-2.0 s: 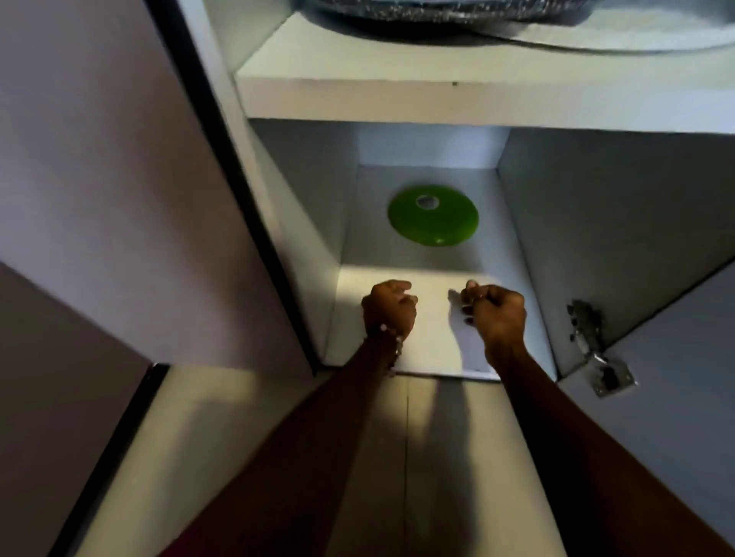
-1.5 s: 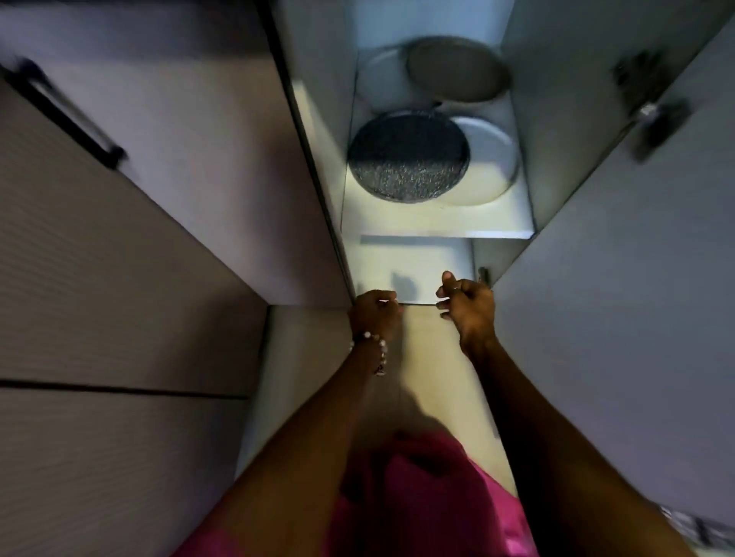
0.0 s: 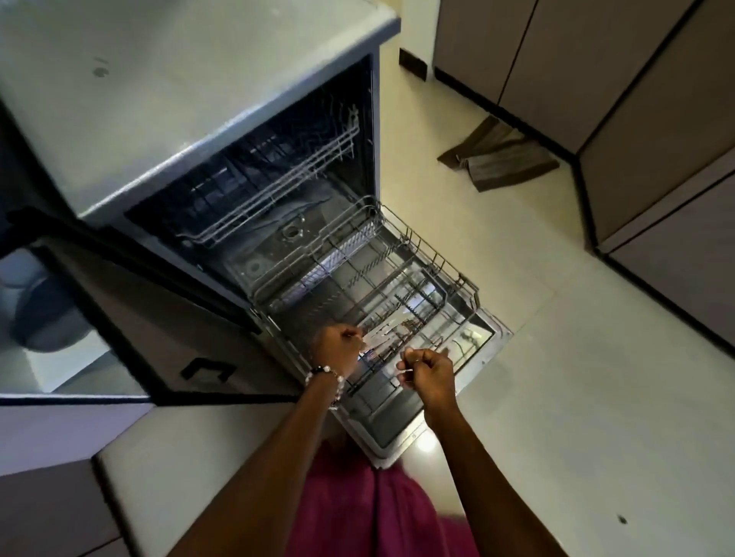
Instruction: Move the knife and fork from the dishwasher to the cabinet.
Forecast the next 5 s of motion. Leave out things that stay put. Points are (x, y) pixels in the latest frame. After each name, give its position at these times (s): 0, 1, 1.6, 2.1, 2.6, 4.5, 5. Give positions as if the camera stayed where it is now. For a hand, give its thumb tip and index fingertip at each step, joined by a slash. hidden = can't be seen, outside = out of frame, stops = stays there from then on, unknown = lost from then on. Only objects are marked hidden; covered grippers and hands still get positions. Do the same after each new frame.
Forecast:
silver fork: hidden hidden hidden (388, 316) (338, 363) hidden (147, 354)
silver fork: hidden hidden hidden (400, 340) (388, 398) (167, 353) (162, 348)
left hand: (362, 341)/(364, 342) (386, 338)/(382, 337) (388, 332)/(386, 332) (385, 331)/(387, 329) (345, 362)/(357, 364) unknown
right hand: (411, 356)/(401, 360) (394, 340)/(389, 341) (393, 344)/(388, 341) (402, 331)/(401, 334) (390, 376)/(394, 380) (166, 358)/(166, 354) (163, 350)/(163, 349)

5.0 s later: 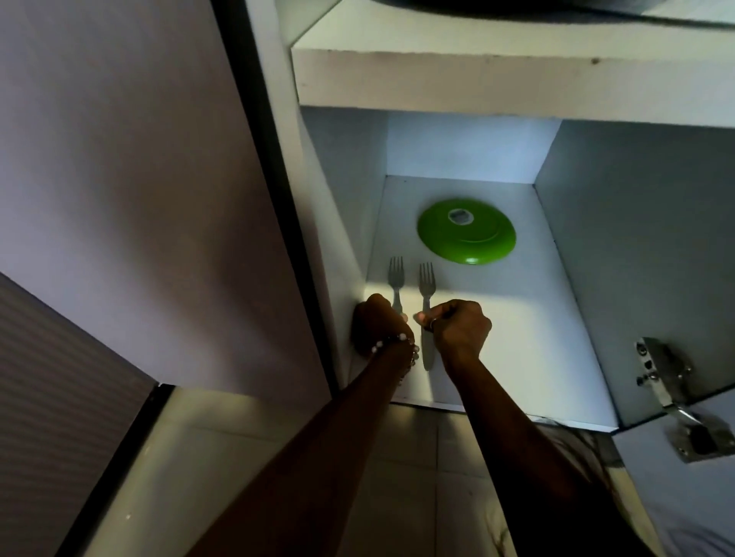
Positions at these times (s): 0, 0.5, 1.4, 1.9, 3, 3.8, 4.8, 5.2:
left hand: (399, 311)/(390, 311) (389, 307)/(388, 303) (387, 326)/(385, 310) (420, 405)/(441, 394) unknown
right hand: (422, 319)/(425, 317) (418, 311)/(433, 317) (437, 307)/(440, 330) (524, 421)/(528, 452) unknown

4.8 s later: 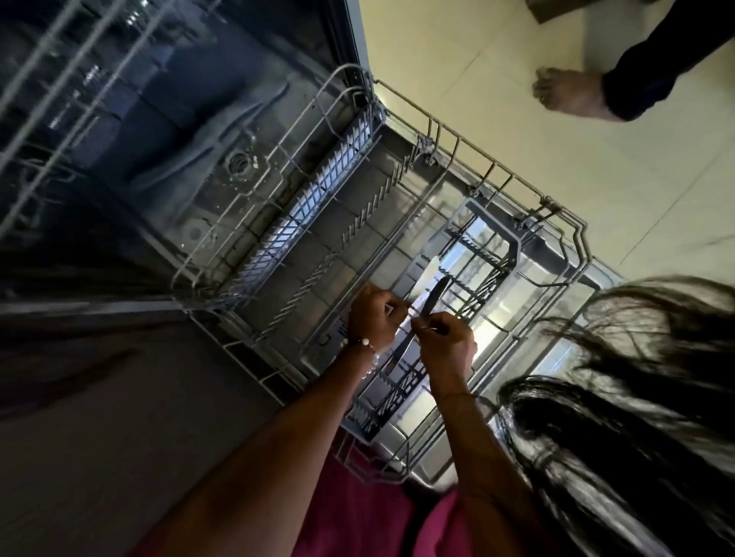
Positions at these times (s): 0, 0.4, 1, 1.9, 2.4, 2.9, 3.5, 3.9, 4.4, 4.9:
silver table knife: (411, 299) (392, 357) hidden outside (81, 432) (121, 351) (123, 349) (121, 351) (97, 371) (97, 371)
silver table knife: (420, 320) (426, 404) outside outside (94, 416) (137, 338) (138, 332) (136, 334) (112, 355) (112, 355)
left hand: (406, 308)/(399, 310) (385, 367)/(389, 363) unknown
right hand: (410, 318)/(417, 326) (429, 399)/(444, 377) outside outside (114, 406)/(95, 420) (135, 330)/(133, 332) (132, 328)/(138, 324) (132, 330)/(140, 327) (147, 356)/(146, 359) (22, 504)/(4, 517)

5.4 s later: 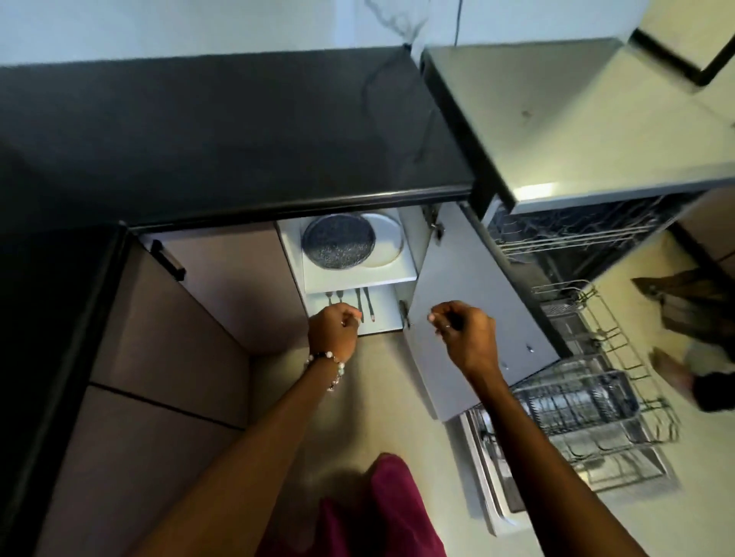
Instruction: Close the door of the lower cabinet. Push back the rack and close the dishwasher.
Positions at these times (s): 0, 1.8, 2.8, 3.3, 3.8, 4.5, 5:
cabinet door with black handle: (480, 304) (384, 273) (376, 275) stops
wire dishwasher rack: (574, 385) (574, 385) (574, 385) (574, 385) (574, 385) (584, 356) (543, 292)
left hand: (352, 320)/(361, 318) (266, 243)/(279, 254) (280, 255)/(292, 249) (474, 325)/(478, 336) (574, 434)/(568, 425) (553, 439)/(550, 420) (516, 357)/(515, 339)
right hand: (429, 317)/(430, 319) (335, 222)/(337, 216) (344, 220)/(337, 218) (532, 332)/(524, 322) (623, 449)/(619, 446) (585, 426)/(575, 423) (546, 341)/(551, 335)

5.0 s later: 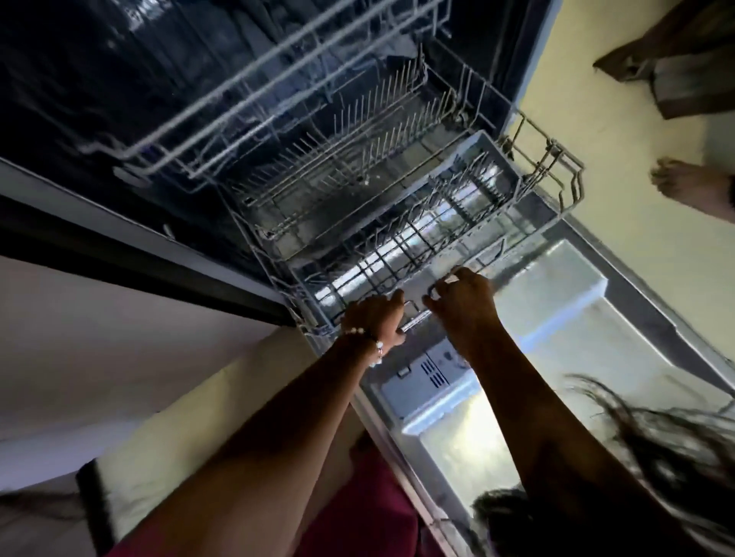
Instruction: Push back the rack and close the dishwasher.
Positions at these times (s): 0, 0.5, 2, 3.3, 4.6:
wire dishwasher rack: (390, 189) (346, 144) (353, 204) (353, 204) hidden
steel dishwasher door: (505, 333) (505, 333) (508, 353) (652, 330) outside
left hand: (406, 331)/(399, 294) (327, 227)/(319, 230) (479, 531)/(412, 520) outside outside
right hand: (441, 284)/(441, 274) (365, 190)/(351, 172) (580, 544)/(608, 533) outside unknown

